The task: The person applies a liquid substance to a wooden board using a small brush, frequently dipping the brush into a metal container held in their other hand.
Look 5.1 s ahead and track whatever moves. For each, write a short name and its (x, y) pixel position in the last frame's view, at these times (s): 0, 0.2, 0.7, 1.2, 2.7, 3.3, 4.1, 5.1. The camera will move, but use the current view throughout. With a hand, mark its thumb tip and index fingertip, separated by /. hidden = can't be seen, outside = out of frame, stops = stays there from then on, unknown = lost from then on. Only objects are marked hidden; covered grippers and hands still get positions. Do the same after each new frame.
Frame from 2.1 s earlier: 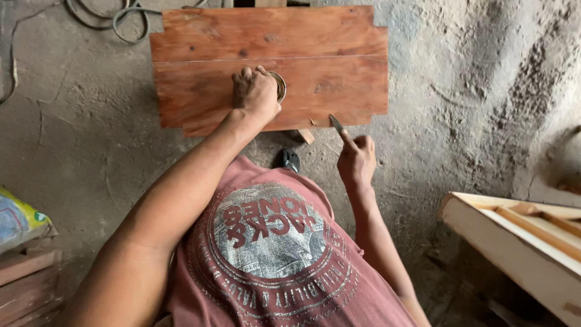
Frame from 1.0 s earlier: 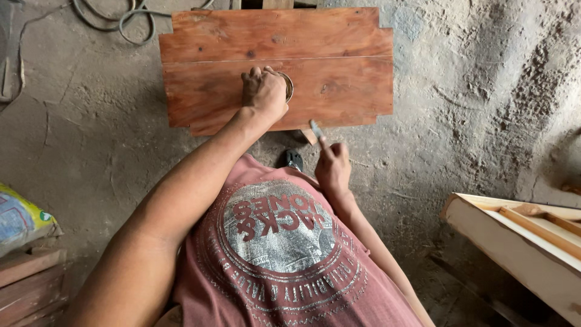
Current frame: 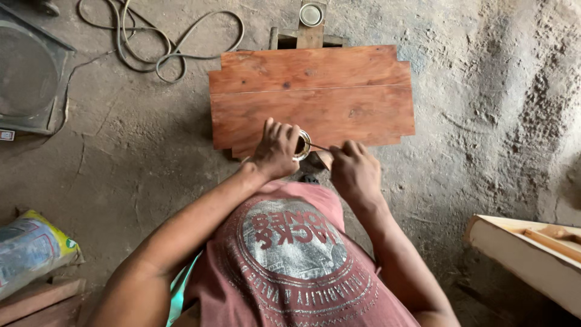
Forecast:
small open metal tin: (300, 145) (305, 148) (285, 126) stops
small putty knife: (322, 148) (315, 154) (353, 135) (344, 125) (337, 132) (338, 114) (334, 105) (351, 132)
left hand: (288, 153)/(294, 134) (297, 157)/(300, 136) (291, 143)/(274, 123) (287, 143)/(279, 129) (281, 133)/(275, 130) (279, 131)/(276, 128) (293, 141)/(276, 128) (282, 140)/(277, 134)
right hand: (339, 159)/(330, 149) (321, 163)/(320, 162) (368, 144)/(365, 141) (357, 138)/(349, 127) (355, 138)/(345, 135) (353, 122)/(346, 116) (348, 111)/(341, 107) (367, 141)/(361, 136)

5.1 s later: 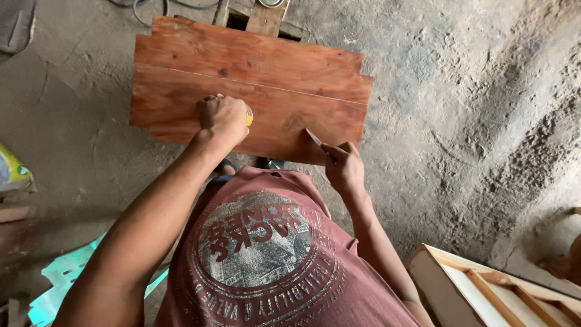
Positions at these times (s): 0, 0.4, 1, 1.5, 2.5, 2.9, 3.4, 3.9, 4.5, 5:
small open metal tin: (248, 116) (247, 118) (249, 120) (249, 120) (248, 117) (249, 118) (250, 122) (251, 123) (235, 107) (214, 119)
small putty knife: (316, 139) (342, 119) (367, 122) (359, 130) (332, 117) (313, 112) (355, 113) (339, 100) (307, 129) (249, 136)
left hand: (239, 127)/(235, 119) (238, 129)/(235, 121) (239, 129)/(235, 121) (243, 133)/(237, 121) (244, 131)/(236, 120) (245, 134)/(234, 121) (244, 135)/(238, 124) (243, 134)/(238, 126) (247, 134)/(211, 92) (224, 130)/(202, 100)
right hand: (329, 154)/(325, 145) (352, 137)/(347, 128) (372, 142)/(369, 131) (369, 145)/(364, 136) (336, 138)/(337, 128) (322, 130)/(321, 123) (350, 132)/(346, 123) (349, 110)/(350, 105) (319, 149)/(313, 136) (273, 148)/(266, 142)

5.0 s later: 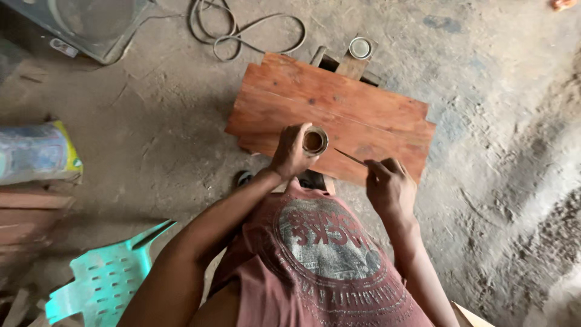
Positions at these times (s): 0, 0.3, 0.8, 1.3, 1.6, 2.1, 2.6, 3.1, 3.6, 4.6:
small open metal tin: (314, 141) (316, 160) (307, 147) (319, 152) (323, 153) stops
small putty knife: (351, 157) (327, 168) (364, 159) (375, 148) (382, 163) (359, 154) (374, 150) (358, 161) (384, 160) (372, 183)
left hand: (318, 151)/(310, 124) (313, 172)/(313, 142) (314, 156)/(299, 129) (321, 165)/(315, 131) (321, 161)/(320, 140) (320, 162)/(320, 138) (322, 165)/(319, 138) (323, 167)/(320, 135) (323, 168)/(320, 136) (326, 175)/(324, 136)
right hand: (372, 169)/(366, 164) (330, 175)/(332, 166) (374, 175)/(374, 171) (380, 166)/(379, 157) (383, 179)/(382, 169) (355, 176)/(358, 164) (373, 169)/(373, 159) (364, 183)/(359, 173) (380, 175)/(382, 172) (381, 202)/(378, 193)

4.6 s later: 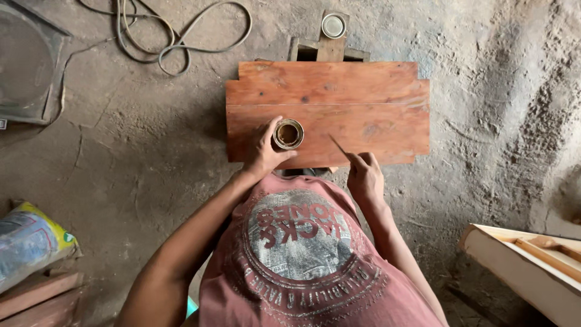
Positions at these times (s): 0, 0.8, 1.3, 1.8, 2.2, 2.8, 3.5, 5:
small open metal tin: (288, 134) (223, 178) (224, 180) (226, 188) (228, 188) (228, 185) (220, 190) (218, 190)
small putty knife: (340, 147) (296, 140) (262, 143) (272, 141) (272, 137) (267, 143) (291, 152) (293, 111)
left hand: (294, 154)/(279, 118) (239, 183)/(209, 167) (239, 184)/(203, 172) (239, 193)/(206, 177) (243, 194)/(208, 177) (244, 193)/(212, 176) (236, 197)/(204, 181) (235, 196)/(204, 181)
right hand: (353, 162)/(348, 154) (319, 143)/(310, 141) (280, 145)/(269, 142) (290, 143)/(278, 142) (286, 138)/(277, 138) (281, 141)/(272, 141) (308, 151)/(299, 151) (302, 116)/(296, 111)

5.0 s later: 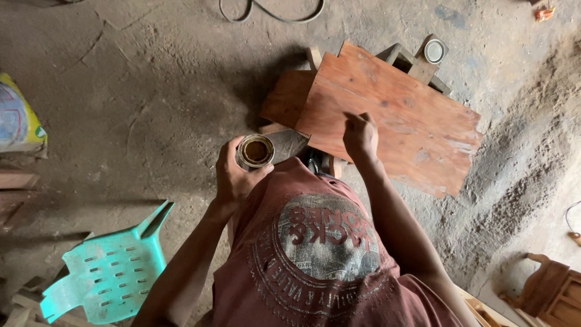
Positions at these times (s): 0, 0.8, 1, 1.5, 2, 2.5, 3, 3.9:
small open metal tin: (256, 151) (255, 148) (257, 148) (256, 147) (256, 147) (254, 146) (257, 138) (283, 127)
small putty knife: (342, 113) (321, 90) (322, 86) (328, 95) (323, 85) (320, 80) (323, 119) (355, 138)
left hand: (270, 164)/(246, 137) (269, 161)/(246, 136) (268, 162)/(248, 136) (269, 160)/(249, 134) (268, 162)/(249, 134) (267, 159)/(247, 133) (268, 153)/(252, 121) (285, 146)/(282, 102)
right hand: (349, 121)/(344, 113) (334, 106)/(328, 98) (337, 102)/(329, 92) (336, 104)/(324, 98) (334, 100)/(329, 92) (335, 95)/(328, 88) (333, 136)/(322, 119) (362, 156)/(362, 148)

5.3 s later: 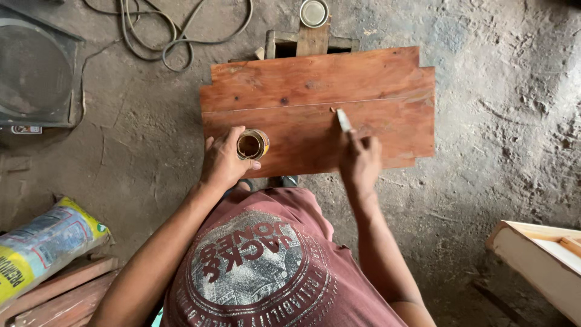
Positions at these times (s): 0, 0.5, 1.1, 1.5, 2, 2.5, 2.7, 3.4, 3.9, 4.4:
small putty knife: (345, 123) (352, 121) (312, 126) (317, 116) (295, 120) (317, 117) (364, 111) (303, 120) (300, 103) (312, 133)
right hand: (349, 140)/(350, 129) (353, 142)/(354, 127) (320, 150)/(316, 132) (318, 135)/(317, 119) (305, 144)/(300, 131) (326, 137)/(325, 124) (359, 132)/(361, 119) (316, 134)/(317, 123) (308, 123)/(309, 108) (327, 157)/(320, 140)

